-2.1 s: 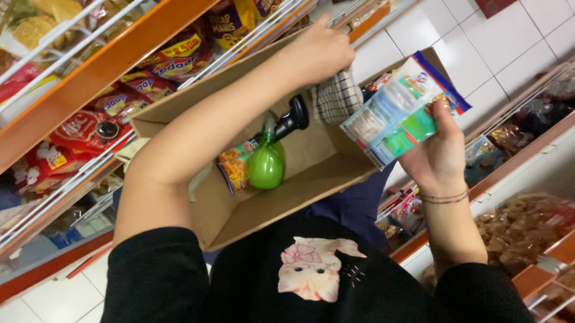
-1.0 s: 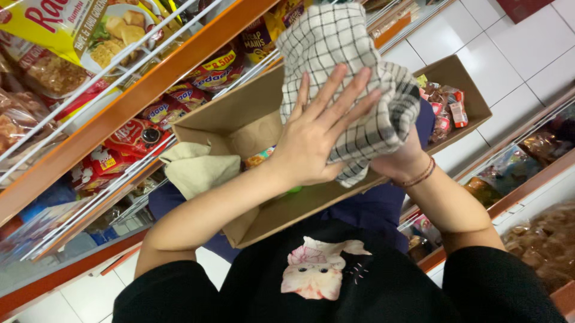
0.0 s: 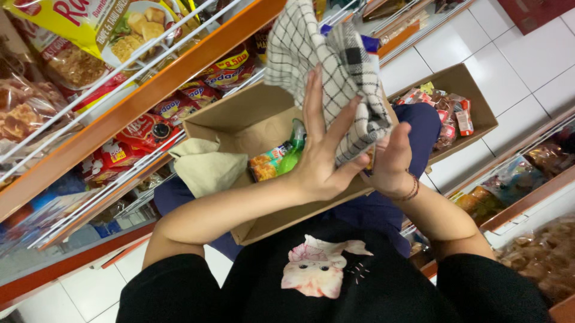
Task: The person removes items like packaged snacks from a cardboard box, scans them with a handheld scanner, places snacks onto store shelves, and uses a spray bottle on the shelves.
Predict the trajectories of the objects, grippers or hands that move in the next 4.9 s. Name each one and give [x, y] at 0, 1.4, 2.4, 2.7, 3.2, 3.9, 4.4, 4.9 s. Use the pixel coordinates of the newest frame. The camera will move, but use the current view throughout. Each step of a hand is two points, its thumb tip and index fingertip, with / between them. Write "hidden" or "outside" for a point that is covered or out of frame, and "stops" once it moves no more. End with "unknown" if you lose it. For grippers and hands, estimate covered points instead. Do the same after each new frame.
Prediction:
Kobe Bakwan Kress packet: [358, 49] [435, 108] [393, 76] [383, 78] [377, 79] [377, 82] stops
black-and-white checked cloth: [328, 85] [369, 99] [367, 107] [341, 92] stops
black handheld barcode scanner: hidden hidden hidden [325, 122] [326, 122] [292, 106] [348, 168] [331, 157]
left hand: [370, 150]/[357, 95] [347, 85]/[347, 77] [353, 102]/[343, 80] [333, 122]/[326, 116] [325, 139]/[316, 124] [310, 127]/[307, 113] [345, 197]/[349, 168] [333, 184]/[330, 156]
right hand: [408, 126]/[358, 100] [452, 104]/[432, 88] [406, 75]/[388, 66] [392, 83]/[379, 69] [384, 92]/[380, 76] [377, 103]/[381, 77] stops

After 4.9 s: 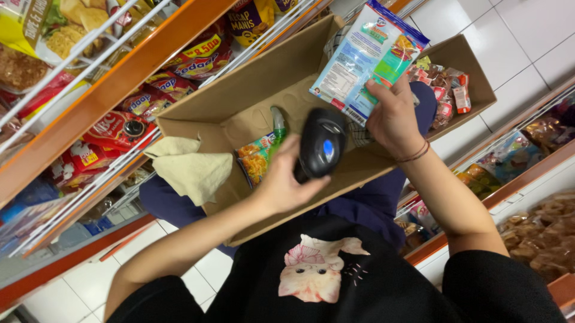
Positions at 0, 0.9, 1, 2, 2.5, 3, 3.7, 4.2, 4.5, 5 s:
Kobe Bakwan Kress packet: [368, 65] [360, 71] [361, 68] [128, 95] [87, 135] [30, 142] outside outside outside outside
black handheld barcode scanner: [320, 148] [315, 116] [316, 116] [301, 142] stops
left hand: [323, 179]/[318, 149] [317, 131]/[327, 108] [316, 136]/[310, 116] [148, 156]/[113, 118] [85, 164]/[66, 152] [61, 196]/outside outside outside outside outside
right hand: [369, 83]/[374, 54] [354, 98]/[370, 64] [356, 96]/[377, 60] [205, 120]/[189, 88] [162, 155]/[136, 117] [121, 174]/[87, 136] outside outside outside outside

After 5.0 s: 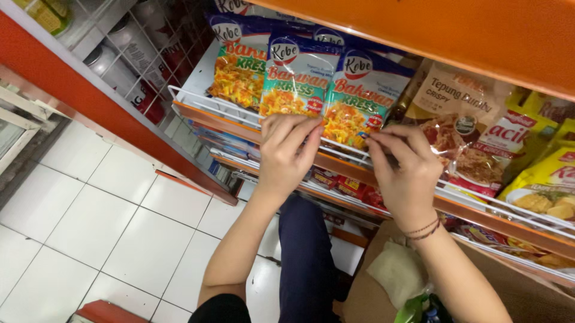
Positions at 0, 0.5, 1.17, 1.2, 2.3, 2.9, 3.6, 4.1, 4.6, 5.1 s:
Kobe Bakwan Kress packet: [391, 293] [391, 293] [391, 293] [391, 293] [436, 303] outside [429, 195] [396, 109] [374, 94] [375, 93]
left hand: [320, 129]/[319, 119] [436, 204]/[448, 192] [470, 295]/[470, 291] [458, 291]/[458, 287] [440, 290]/[444, 283] [514, 293]/[503, 292] [373, 217]/[373, 173] [331, 128]/[323, 104] [328, 121]/[323, 104] [328, 126]/[333, 114]
right hand: [371, 142]/[375, 134] [468, 203]/[486, 193] outside outside outside/[542, 316] outside/[469, 317] [413, 225]/[421, 202] [384, 140]/[413, 133] [381, 138]/[395, 127] [378, 142]/[385, 122]

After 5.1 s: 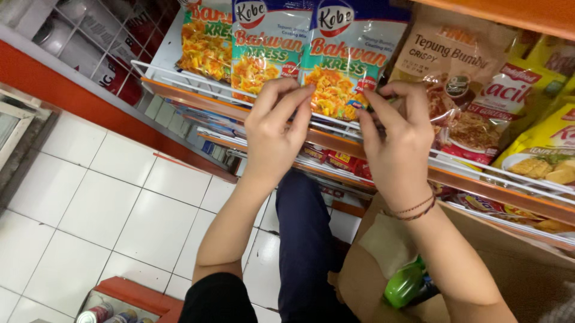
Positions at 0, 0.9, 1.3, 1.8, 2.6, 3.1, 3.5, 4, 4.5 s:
Kobe Bakwan Kress packet: [350, 61] [335, 69] stops
Kobe Bakwan Kress packet: hidden [395, 262] [395, 262] [362, 233] [492, 282] [489, 275] [466, 222] [357, 158] [256, 69]
left hand: [307, 101]/[310, 88] [535, 249]/[548, 237] [444, 259]/[444, 255] [387, 249]/[385, 244] [490, 276]/[490, 272] [470, 290]/[482, 269] [432, 247]/[449, 209] [333, 193]/[331, 160] [239, 88]/[227, 68]
right hand: [363, 115]/[369, 93] [545, 253]/[564, 235] [494, 310]/[509, 305] [476, 314]/[487, 299] [478, 298]/[515, 275] [483, 300]/[489, 279] [459, 250]/[473, 227] [380, 196]/[386, 171] [290, 89]/[303, 81]

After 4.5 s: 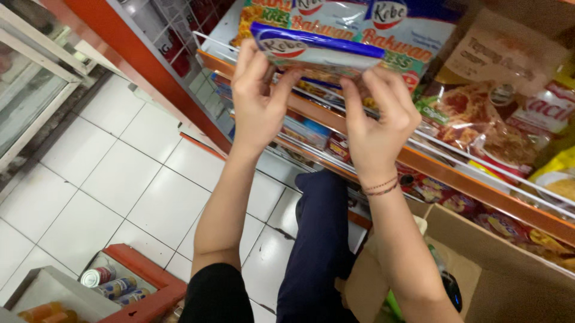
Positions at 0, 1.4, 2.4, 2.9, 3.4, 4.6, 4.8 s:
Kobe Bakwan Kress packet: [314, 57] [328, 23] [315, 48] [315, 48] hidden hidden hidden
pale beige cloth: hidden hidden hidden [414, 246] [404, 249] [486, 289] outside
large open cardboard box: [458, 278] [458, 278] [458, 278] [471, 307] [444, 286] outside outside
left hand: [298, 71]/[293, 50] [289, 58]/[276, 24] [408, 252]/[418, 217] [415, 267]/[439, 227] [411, 263]/[413, 215] [480, 304]/[516, 269] outside
right hand: [346, 78]/[362, 71] [332, 82]/[335, 67] [502, 137]/[495, 126] [525, 271]/[531, 263] outside outside outside

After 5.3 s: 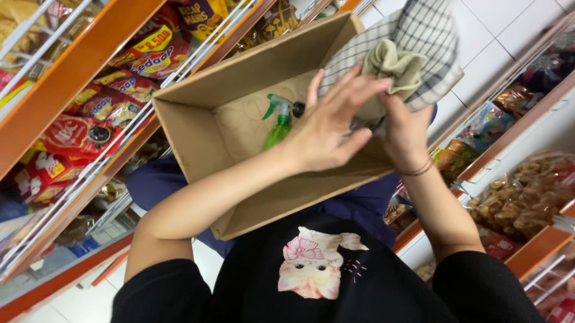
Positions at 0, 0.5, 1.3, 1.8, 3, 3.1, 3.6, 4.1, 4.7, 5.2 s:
black-and-white checked cloth: [409, 54] [398, 51] [395, 51] [396, 49] [365, 84] [392, 92] [460, 72] [451, 64] [461, 56] [490, 34]
pale beige cloth: [391, 76] [375, 74] [371, 78] [376, 74] [393, 90] [416, 96] [431, 76] [430, 71] [443, 48] [477, 21]
black handheld barcode scanner: [298, 110] [304, 122] [288, 100] [288, 111] outside outside [457, 37] [427, 49] [437, 35] [476, 4]
green spray bottle: [279, 128] [279, 128] [279, 128] [281, 146] outside [473, 5] [407, 65] [396, 82] [403, 69] [459, 5]
left hand: [363, 132]/[374, 89] [311, 145]/[300, 143] [299, 119]/[280, 108] [294, 126]/[292, 119] outside outside [448, 58]/[446, 42] [428, 70]/[415, 49] [416, 61]/[409, 53] [423, 20]/outside
right hand: [386, 91]/[396, 64] [375, 86]/[403, 60] [366, 90]/[384, 66] [372, 85]/[393, 62] [396, 100]/[374, 88] [417, 108]/[405, 95] [440, 75]/[447, 77] [432, 65]/[443, 74] [429, 58]/[457, 60] [431, 12]/outside

